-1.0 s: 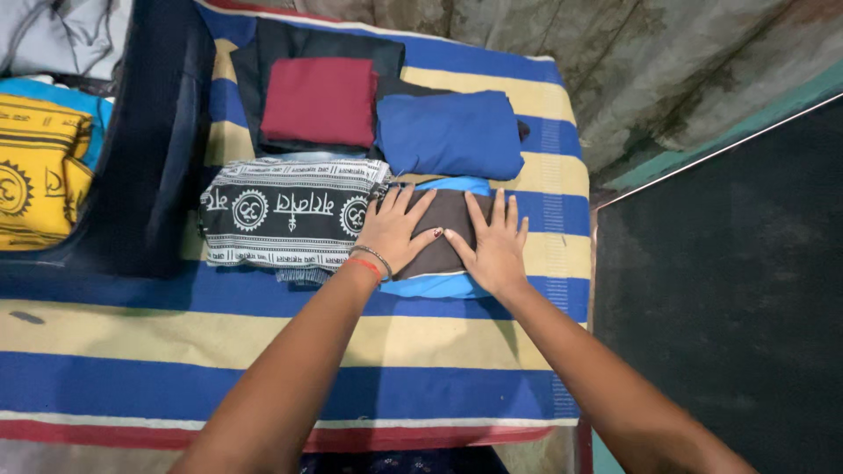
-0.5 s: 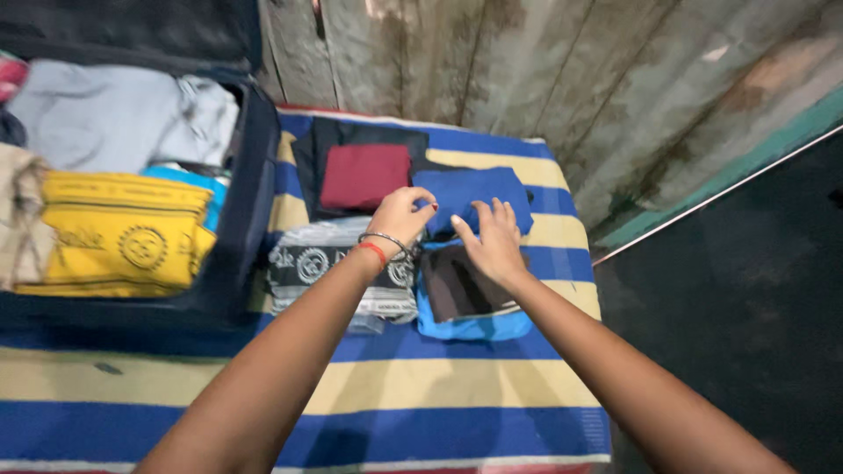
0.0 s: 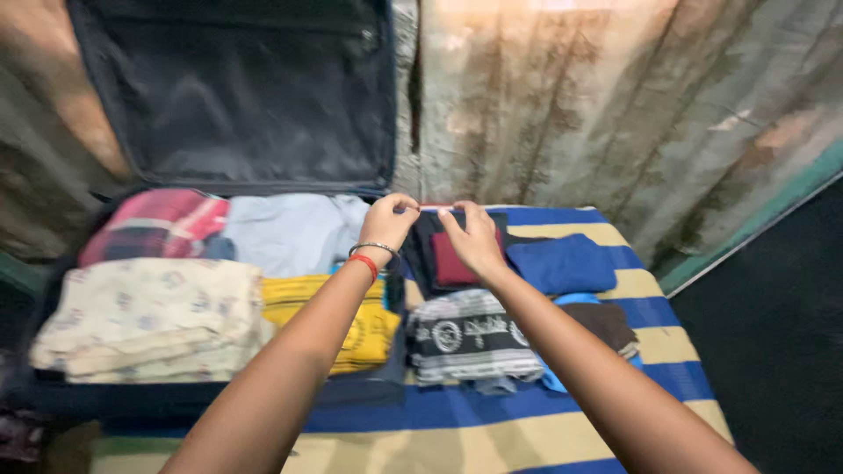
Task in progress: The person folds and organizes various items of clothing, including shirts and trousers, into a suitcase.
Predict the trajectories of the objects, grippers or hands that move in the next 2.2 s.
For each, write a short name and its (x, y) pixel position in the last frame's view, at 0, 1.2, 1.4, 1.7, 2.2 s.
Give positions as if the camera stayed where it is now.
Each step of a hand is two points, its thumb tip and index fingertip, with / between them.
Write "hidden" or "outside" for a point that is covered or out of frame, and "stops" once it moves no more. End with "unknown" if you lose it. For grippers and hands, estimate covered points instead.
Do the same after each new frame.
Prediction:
yellow printed folded cloth: (329, 323) (316, 318) (296, 297) (280, 235) (233, 196)
left hand: (415, 210)/(414, 207) (311, 281)/(305, 276) (300, 251)/(298, 255) (284, 186)/(278, 181) (246, 187)/(274, 177)
right hand: (442, 213)/(456, 205) (323, 281)/(340, 273) (310, 243)/(325, 237) (299, 214)/(305, 199) (235, 298)/(237, 262)

